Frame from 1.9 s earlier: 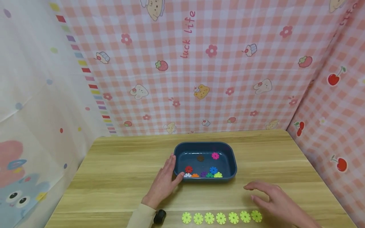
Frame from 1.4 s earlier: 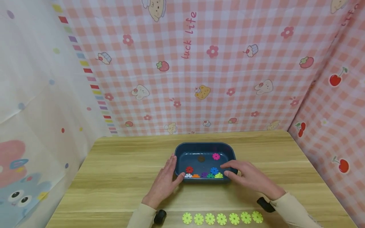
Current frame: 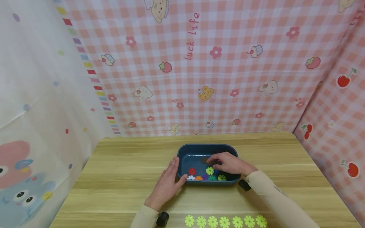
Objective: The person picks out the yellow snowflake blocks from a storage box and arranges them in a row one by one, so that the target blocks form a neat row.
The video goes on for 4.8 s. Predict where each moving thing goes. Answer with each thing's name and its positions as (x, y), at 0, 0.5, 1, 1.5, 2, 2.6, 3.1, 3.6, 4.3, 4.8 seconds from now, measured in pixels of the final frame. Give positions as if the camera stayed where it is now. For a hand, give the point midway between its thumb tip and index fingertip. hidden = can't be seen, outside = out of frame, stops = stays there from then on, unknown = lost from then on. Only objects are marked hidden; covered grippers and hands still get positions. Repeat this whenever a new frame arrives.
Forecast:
yellow snowflake block: (210, 171) (210, 171) (210, 171) (209, 171) (211, 168) (216, 167) (222, 170) (230, 175) (251, 191) (258, 199)
right hand: (207, 163) (207, 167) (206, 169) (206, 169) (208, 166) (213, 167) (219, 168) (226, 174) (246, 188) (254, 196)

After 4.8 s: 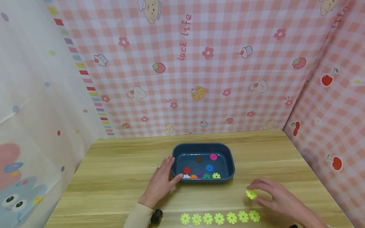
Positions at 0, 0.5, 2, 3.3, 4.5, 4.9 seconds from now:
yellow snowflake block: (251, 194) (259, 200) (266, 214) stops
yellow snowflake block: (216, 176) (216, 176) (216, 176) (216, 176) (207, 171) (203, 169)
right hand: (247, 191) (253, 198) (259, 210) (218, 168) (206, 168) (200, 162)

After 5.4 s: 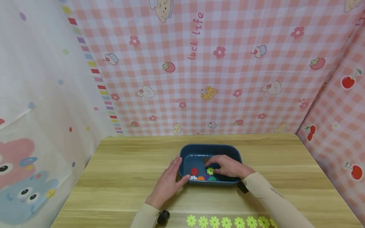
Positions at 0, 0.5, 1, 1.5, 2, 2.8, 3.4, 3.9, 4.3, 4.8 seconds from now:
yellow snowflake block: (210, 171) (210, 171) (209, 170) (210, 168) (213, 164) (225, 165) (237, 169) (247, 175) (254, 180) (264, 187)
right hand: (207, 167) (207, 169) (206, 170) (207, 167) (210, 164) (222, 164) (233, 168) (244, 173) (251, 178) (259, 185)

